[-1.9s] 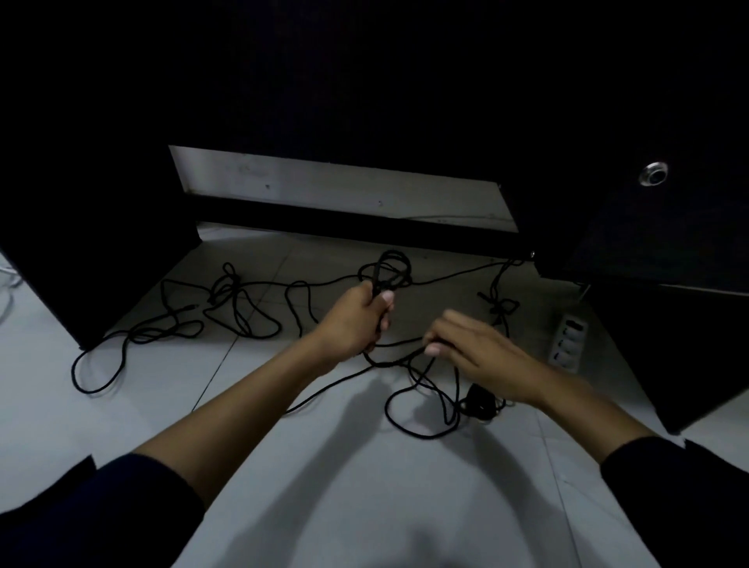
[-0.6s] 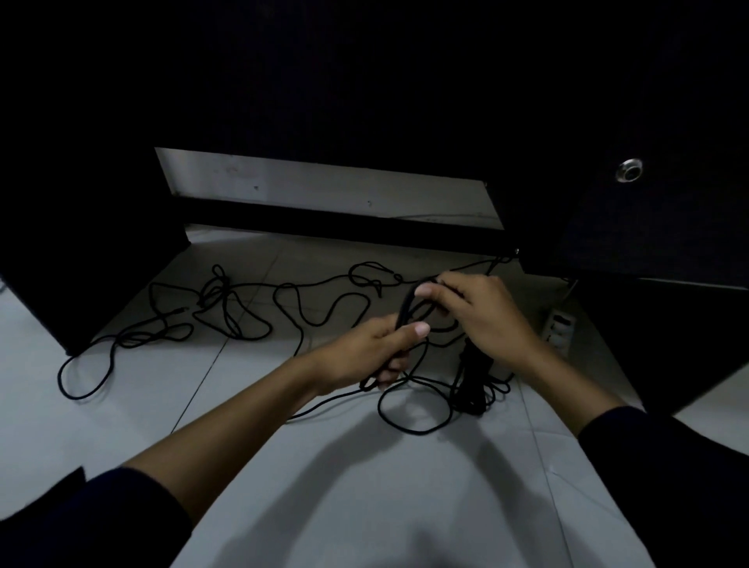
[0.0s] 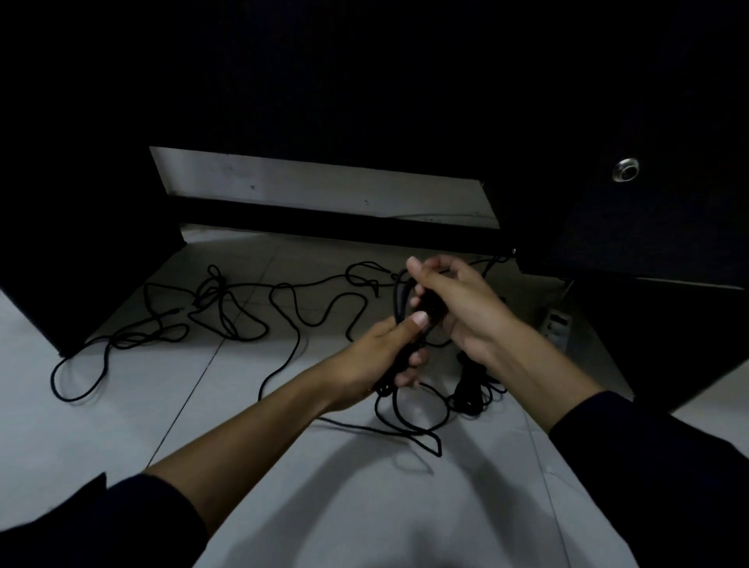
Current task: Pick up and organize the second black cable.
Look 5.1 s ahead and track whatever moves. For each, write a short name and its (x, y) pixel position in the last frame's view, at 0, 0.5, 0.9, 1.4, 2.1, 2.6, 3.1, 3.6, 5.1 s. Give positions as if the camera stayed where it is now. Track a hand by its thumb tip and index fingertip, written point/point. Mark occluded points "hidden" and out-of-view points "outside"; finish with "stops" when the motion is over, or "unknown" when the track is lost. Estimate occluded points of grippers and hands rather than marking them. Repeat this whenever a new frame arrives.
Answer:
black power cable: (412, 314) (416, 313) (397, 289) (409, 317) (430, 303) (415, 308) (425, 302) (406, 315) (445, 300)
left hand: (431, 318)/(444, 331) (438, 322)/(423, 345) (413, 299)/(403, 321) (422, 362)/(416, 370) (393, 340)/(383, 339) (405, 326)/(375, 318) (384, 296)/(376, 293) (391, 276)/(377, 273) (383, 358)/(383, 374)
right hand: (409, 261)/(420, 266) (420, 249)/(423, 256) (403, 288)/(371, 319) (413, 270)/(402, 288) (414, 281)/(410, 304) (397, 299)/(402, 327) (413, 286)/(412, 329) (368, 328)/(366, 330) (417, 274)/(412, 309)

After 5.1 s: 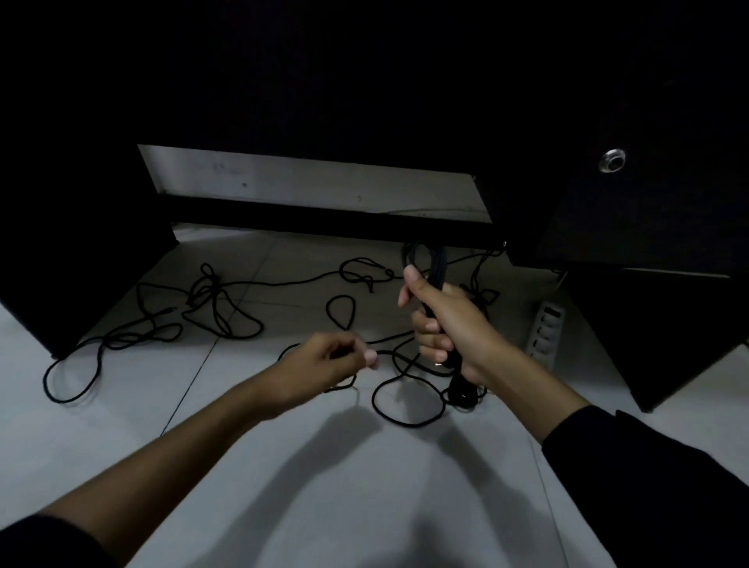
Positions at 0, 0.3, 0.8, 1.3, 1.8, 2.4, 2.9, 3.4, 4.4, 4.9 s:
black power cable: (437, 293) (425, 290) (417, 302) (397, 319) (395, 324) (438, 308) (433, 300) (407, 314) (413, 336) (407, 343)
left hand: (376, 352)/(376, 368) (392, 328)/(395, 338) (387, 325)/(375, 326) (367, 302)/(362, 292) (365, 287)/(367, 275) (426, 369)/(438, 391) (387, 374)/(387, 381) (403, 341)/(389, 348) (395, 295)/(369, 287) (393, 305)/(406, 305)
right hand: (408, 268)/(404, 303) (399, 277)/(408, 314) (392, 295)/(401, 331) (359, 329)/(362, 339) (363, 332)/(384, 347) (426, 258)/(411, 290) (400, 287)/(412, 317) (385, 308)/(379, 334) (392, 323)/(370, 332) (360, 362)/(362, 354)

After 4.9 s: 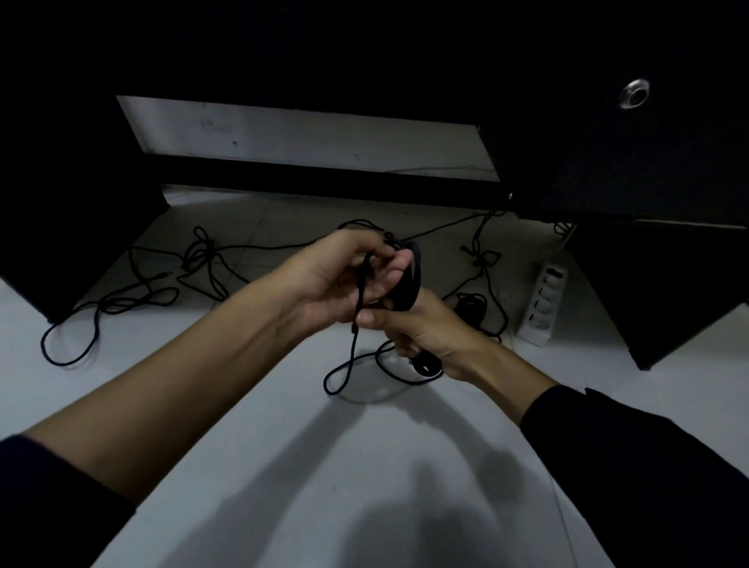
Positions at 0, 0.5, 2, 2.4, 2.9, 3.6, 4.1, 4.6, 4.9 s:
black power cable: (405, 296) (414, 280) (423, 284) (431, 283) (413, 291) (422, 272) (461, 268) (422, 271) (432, 267)
left hand: (391, 258)/(403, 255) (375, 232)/(380, 247) (400, 287)/(395, 277) (363, 299)/(362, 300) (379, 248)/(369, 245) (390, 274)/(414, 289) (397, 360)/(412, 354) (416, 296)/(390, 263) (402, 304)/(385, 281)
right hand: (357, 317)/(359, 309) (380, 268)/(379, 295) (393, 261)/(383, 295) (383, 277)/(412, 305) (376, 294)/(382, 311) (391, 245)/(396, 282) (433, 220)/(435, 259) (389, 255)/(389, 289) (392, 247)/(404, 279)

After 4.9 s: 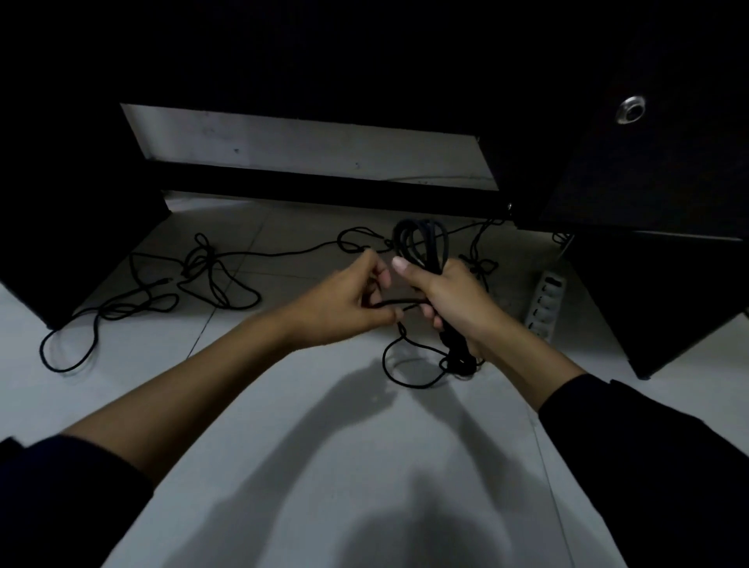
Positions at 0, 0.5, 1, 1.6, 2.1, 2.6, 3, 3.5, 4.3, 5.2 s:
black power cable: (433, 276) (408, 291) (400, 280) (390, 282) (383, 284) (371, 280) (364, 265) (317, 254) (334, 272) (343, 271)
left hand: (403, 313)/(387, 289) (389, 257)/(388, 258) (406, 259)/(406, 271) (408, 265)/(421, 262) (403, 265)/(417, 275) (381, 246)/(392, 264) (388, 246)/(414, 253) (340, 224)/(338, 239) (359, 263)/(352, 280) (367, 259)/(363, 283)
right hand: (394, 256)/(405, 288) (359, 310)/(386, 312) (369, 273)/(363, 298) (366, 289)/(361, 288) (354, 294)/(350, 298) (352, 301)/(346, 309) (353, 281)/(356, 299) (377, 317)/(381, 333) (393, 275)/(398, 274) (386, 243)/(378, 248)

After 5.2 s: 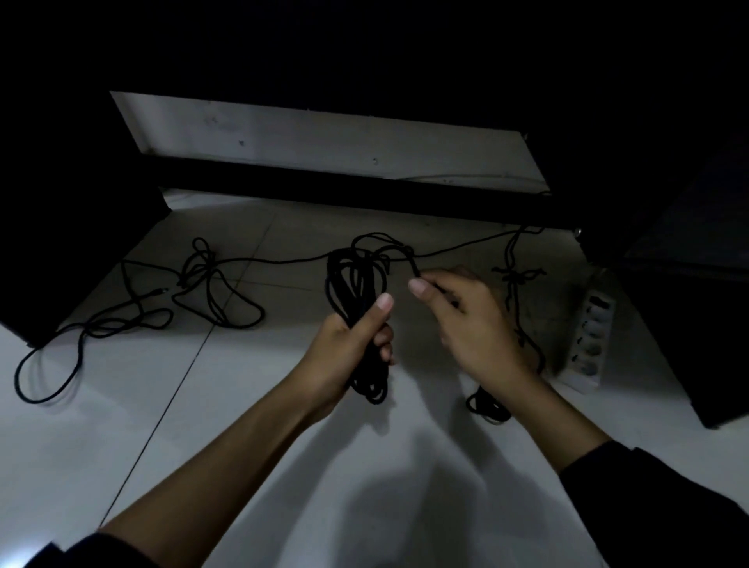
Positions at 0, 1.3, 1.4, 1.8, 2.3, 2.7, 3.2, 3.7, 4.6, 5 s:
black power cable: (360, 312) (326, 295) (351, 309) (360, 323) (317, 314) (355, 314) (360, 296) (343, 287) (333, 314) (369, 296)
left hand: (392, 299)/(386, 328) (365, 285)/(361, 310) (382, 303)/(386, 327) (394, 318)/(388, 355) (361, 306)/(335, 330) (386, 293)/(380, 319) (388, 279)/(394, 321) (363, 248)/(362, 279) (381, 299)/(352, 323) (399, 288)/(402, 299)
right hand: (416, 278)/(405, 281) (402, 359)/(415, 371) (396, 355)/(408, 364) (388, 341)/(399, 330) (440, 296)/(449, 301) (420, 269)/(410, 274) (393, 297)/(398, 295) (391, 332)/(398, 343) (477, 281)/(472, 281) (461, 276)/(460, 279)

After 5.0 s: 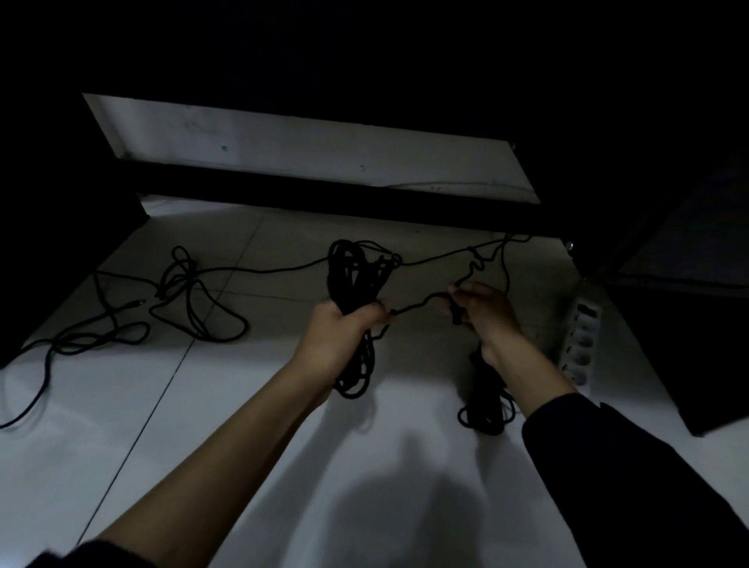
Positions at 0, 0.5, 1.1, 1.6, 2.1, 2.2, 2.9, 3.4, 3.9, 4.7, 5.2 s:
black power cable: (356, 309) (426, 287) (392, 303) (374, 326) (323, 327) (334, 326) (358, 343) (365, 342) (417, 385) (396, 313) (406, 330)
left hand: (386, 303)/(390, 315) (446, 296)/(442, 303) (422, 305)/(422, 296) (409, 316)/(414, 322) (353, 314)/(357, 311) (363, 317)/(367, 312) (385, 333)/(398, 346) (408, 319)/(399, 335) (446, 410)/(437, 407) (414, 297)/(409, 315) (432, 339)/(416, 324)
right hand: (450, 287)/(448, 290) (456, 288)/(457, 289) (466, 295)/(467, 294) (418, 291)/(407, 293) (459, 279)/(448, 287) (458, 273)/(447, 281) (429, 288)/(433, 277) (425, 297)/(432, 285) (410, 320)/(418, 309) (417, 325)/(420, 324) (441, 318)/(441, 314)

